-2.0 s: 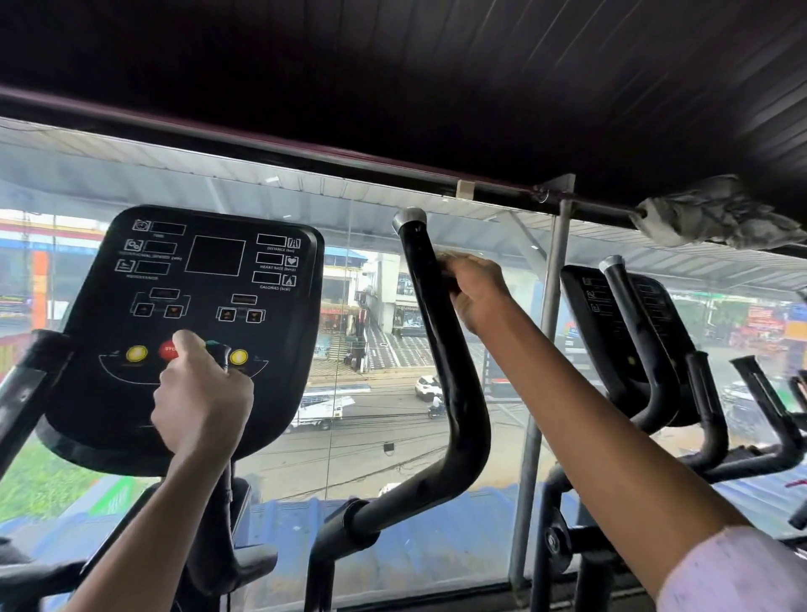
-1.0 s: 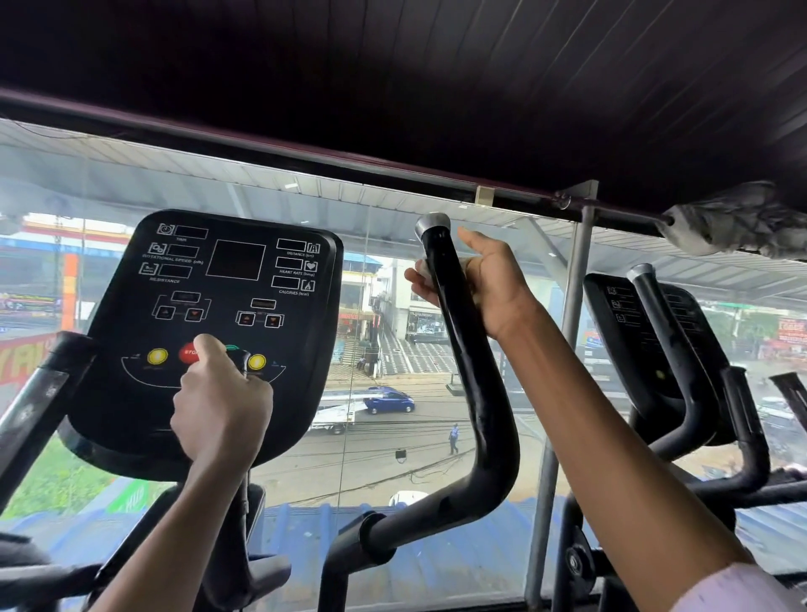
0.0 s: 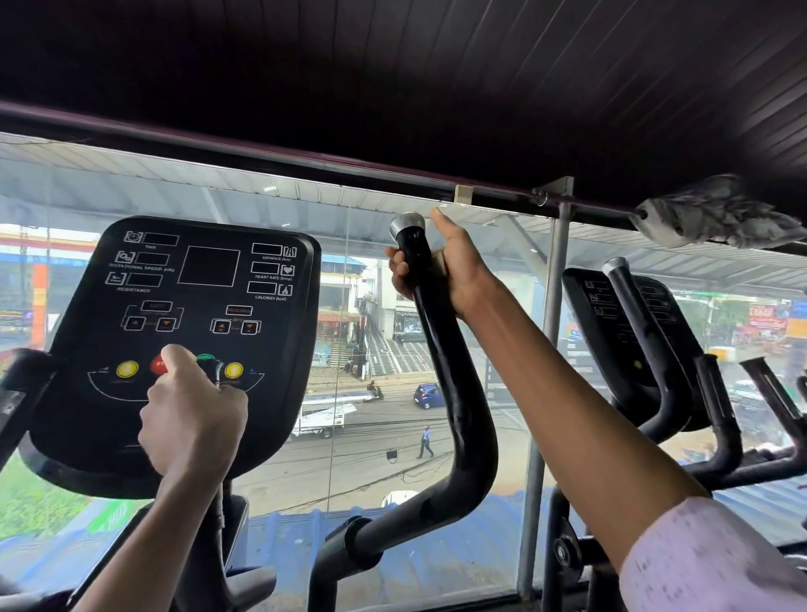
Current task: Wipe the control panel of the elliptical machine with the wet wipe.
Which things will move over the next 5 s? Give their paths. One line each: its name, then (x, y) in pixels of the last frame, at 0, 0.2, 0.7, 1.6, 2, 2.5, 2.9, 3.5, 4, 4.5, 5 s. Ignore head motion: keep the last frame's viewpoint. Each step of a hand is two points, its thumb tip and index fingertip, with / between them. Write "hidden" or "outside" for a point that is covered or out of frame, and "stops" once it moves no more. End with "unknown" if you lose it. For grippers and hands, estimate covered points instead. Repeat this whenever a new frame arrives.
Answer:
right hand: (428, 211)/(386, 259) (435, 220)/(388, 268) (430, 220)/(388, 258) (431, 232)/(397, 285) (412, 253)/(407, 301) (431, 253)/(403, 309) (437, 247)/(398, 291) (444, 298)/(426, 351) (436, 332)/(418, 379) (456, 342)/(430, 386) (499, 433)/(466, 425)

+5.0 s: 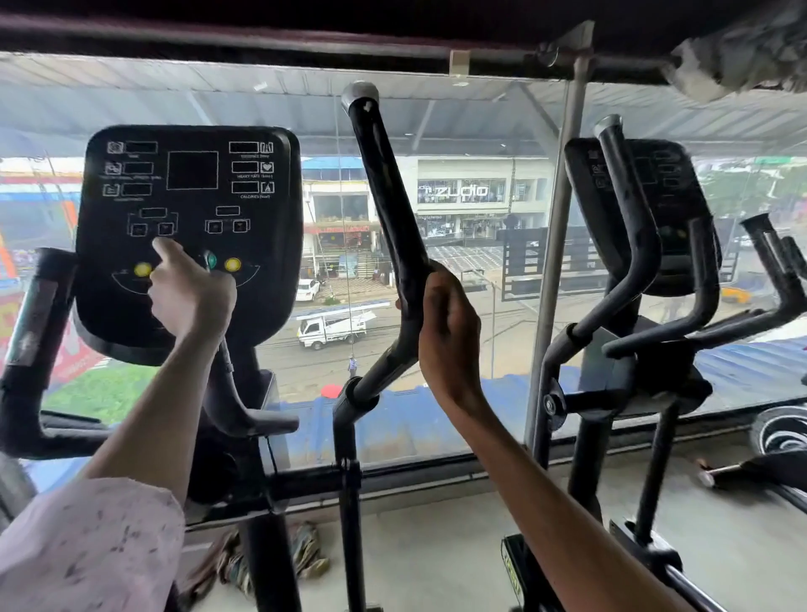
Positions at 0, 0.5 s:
right hand: (436, 283)/(413, 282) (442, 313)/(441, 299)

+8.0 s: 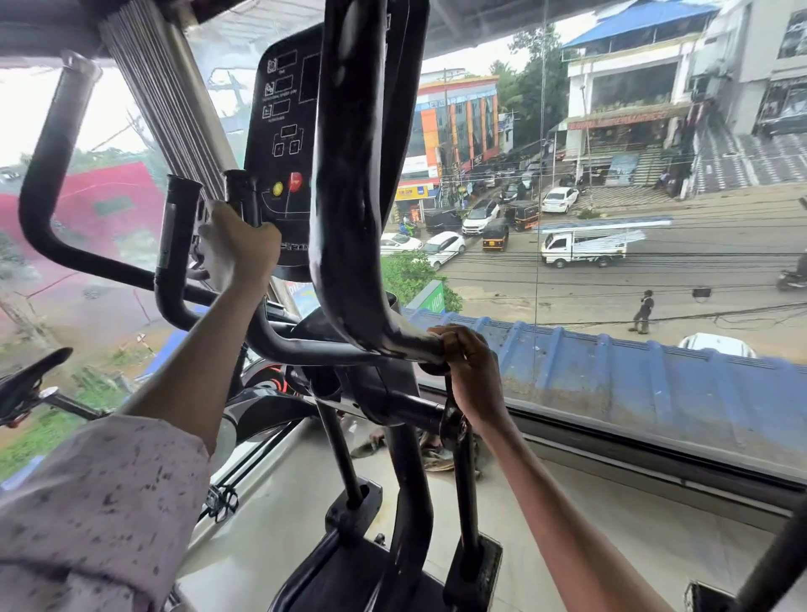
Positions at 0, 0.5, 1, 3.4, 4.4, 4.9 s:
left hand: (242, 227)/(231, 217) (249, 237)/(232, 220) (238, 244)/(216, 211) (256, 249)/(239, 223) stops

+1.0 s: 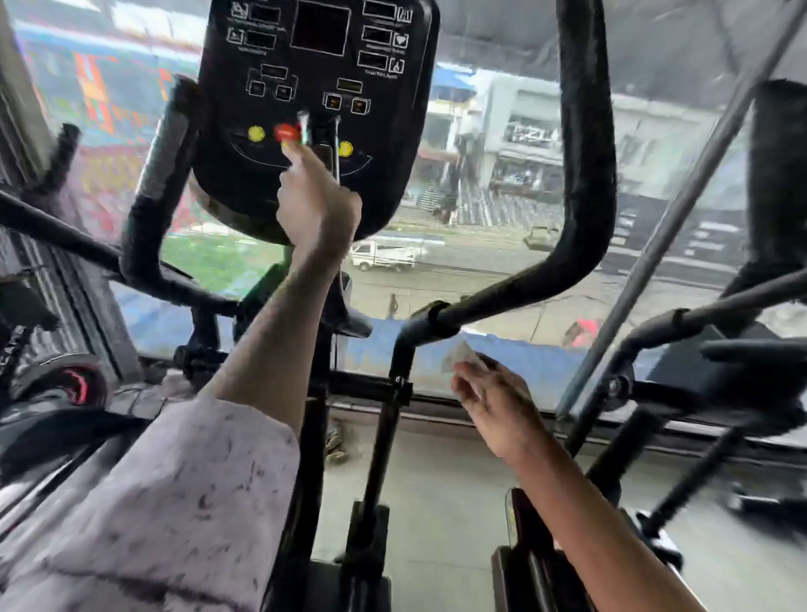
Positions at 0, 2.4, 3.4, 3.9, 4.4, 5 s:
left hand: (327, 191)/(290, 148) (328, 201)/(307, 168) stops
right hand: (443, 370)/(440, 359) (480, 328)/(467, 304) (492, 310)/(496, 285) (495, 313)/(494, 289) (476, 310)/(490, 312) (488, 298)/(501, 299)

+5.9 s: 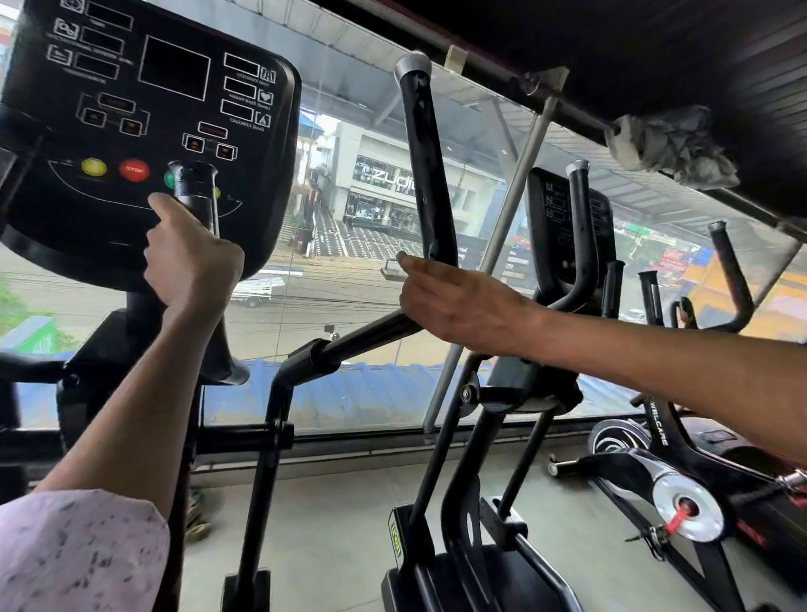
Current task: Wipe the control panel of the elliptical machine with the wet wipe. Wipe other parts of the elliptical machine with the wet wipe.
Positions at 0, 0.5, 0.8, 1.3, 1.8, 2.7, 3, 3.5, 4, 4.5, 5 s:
white wet wipe: hidden hidden hidden hidden hidden (347, 390) (347, 370) (366, 355) (393, 342) (437, 315) (354, 444)
left hand: (209, 251)/(176, 216) (207, 254)/(177, 218) (204, 253)/(174, 218) (199, 251)/(172, 218) (202, 249)/(180, 217) (202, 249)/(184, 219) (203, 249)/(185, 220) (203, 249)/(184, 220) (206, 248)/(186, 219) (206, 251)/(186, 221) (221, 331)/(178, 307)
right hand: (430, 283)/(420, 283) (429, 283)/(410, 272) (418, 309)/(395, 296) (369, 342)/(362, 317) (337, 366)/(316, 340) (345, 392)/(340, 388) (345, 357)/(338, 350) (359, 332)/(348, 335) (395, 330)/(368, 338) (426, 300)/(407, 304) (347, 435)/(339, 428)

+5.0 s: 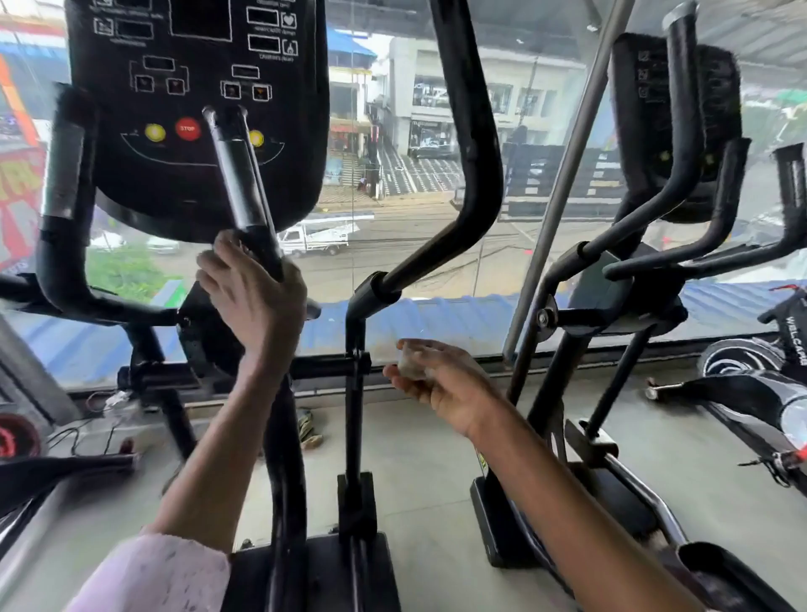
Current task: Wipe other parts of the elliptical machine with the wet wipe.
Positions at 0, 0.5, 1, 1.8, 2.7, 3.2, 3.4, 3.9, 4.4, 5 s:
white wet wipe: (414, 363) (309, 501) (284, 601) outside outside outside outside outside outside outside
left hand: (281, 267)/(242, 248) (298, 496)/(304, 504) (280, 594)/(300, 599) outside outside outside outside outside outside outside
right hand: (407, 356)/(399, 349) (307, 486)/(296, 489) (292, 611)/(283, 592) (218, 601)/(210, 597) outside outside (219, 597)/(215, 605) (221, 594)/(216, 603) outside (239, 600)/(229, 592)

